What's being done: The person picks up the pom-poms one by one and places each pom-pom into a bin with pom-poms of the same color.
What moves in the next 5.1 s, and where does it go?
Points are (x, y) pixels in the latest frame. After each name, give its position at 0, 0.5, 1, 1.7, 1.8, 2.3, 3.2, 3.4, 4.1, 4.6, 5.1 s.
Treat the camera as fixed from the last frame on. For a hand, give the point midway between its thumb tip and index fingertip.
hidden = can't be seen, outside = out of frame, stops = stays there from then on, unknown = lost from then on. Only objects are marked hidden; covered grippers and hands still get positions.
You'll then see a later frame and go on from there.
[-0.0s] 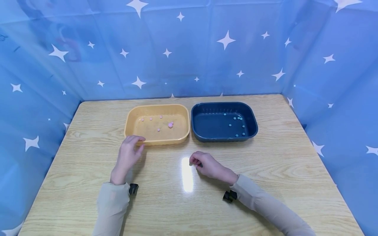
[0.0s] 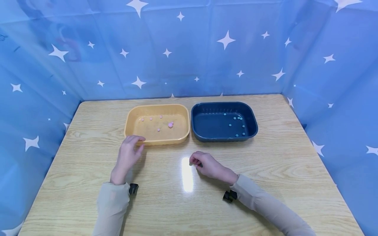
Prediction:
small pink pom-pom: hidden hidden (193, 161) (191, 142) (190, 139) (184, 127) (174, 117) (171, 116) (166, 113) (165, 116) (166, 124)
right hand: (198, 166) (198, 165) (199, 160) (195, 141) (194, 138) (188, 126) (177, 115) (175, 114) (170, 111) (170, 113) (172, 114)

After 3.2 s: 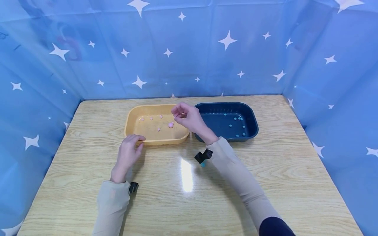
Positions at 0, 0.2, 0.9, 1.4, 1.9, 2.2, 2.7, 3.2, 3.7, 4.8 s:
small pink pom-pom: (174, 117) (172, 116) (167, 114) (166, 116) (167, 123) stops
left hand: (148, 142) (148, 142) (148, 142) (148, 142) (148, 142) (148, 142) (150, 141) (158, 139) (173, 143) (203, 152)
right hand: (178, 115) (175, 114) (171, 111) (170, 113) (173, 114) (178, 115) (186, 119) (200, 125) (215, 129) (239, 136)

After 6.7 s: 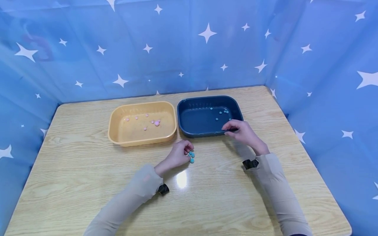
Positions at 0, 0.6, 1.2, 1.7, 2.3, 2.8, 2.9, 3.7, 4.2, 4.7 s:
small teal pom-pom: (191, 153) (191, 152) (190, 151) (193, 146) (200, 129) (206, 118) (207, 116) (209, 105) (210, 97) (211, 104)
left hand: (195, 153) (194, 153) (195, 151) (199, 146) (206, 128) (212, 116) (212, 114) (214, 102) (215, 95) (216, 96)

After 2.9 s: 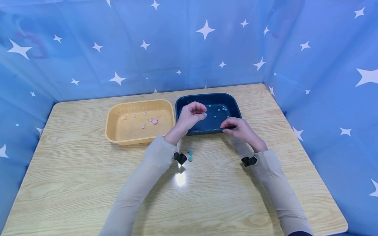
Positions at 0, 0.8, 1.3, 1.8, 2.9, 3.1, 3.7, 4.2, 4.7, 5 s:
small teal pom-pom: (206, 114) (207, 103) (208, 95) (209, 102) hidden hidden hidden (187, 123) stops
left hand: (211, 112) (212, 100) (213, 93) (214, 94) (211, 109) (210, 115) (199, 135) (197, 149) (196, 151) (196, 152)

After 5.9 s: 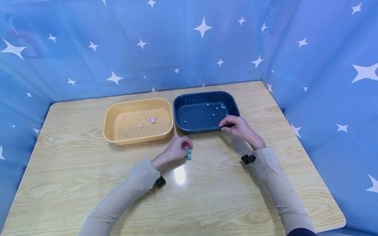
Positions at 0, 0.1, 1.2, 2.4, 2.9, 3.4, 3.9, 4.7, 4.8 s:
small teal pom-pom: (187, 149) (187, 149) (194, 128) (205, 103) (206, 108) (207, 113) (208, 118) hidden hidden
left hand: (193, 150) (193, 150) (198, 129) (211, 100) (211, 94) (214, 93) (214, 93) (211, 100) (211, 101)

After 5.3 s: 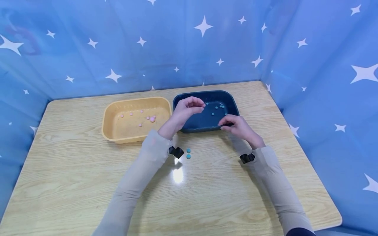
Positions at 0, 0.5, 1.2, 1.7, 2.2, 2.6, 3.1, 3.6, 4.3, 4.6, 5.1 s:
large teal pom-pom: (188, 151) (188, 151) (188, 151) (188, 151) (188, 151) (188, 151) (189, 151) (189, 150) (197, 144) (200, 135) (203, 120)
left hand: (208, 106) (209, 117) (205, 136) (201, 143) (196, 148) (196, 149) (194, 150) (195, 150) (203, 145) (206, 135) (209, 118)

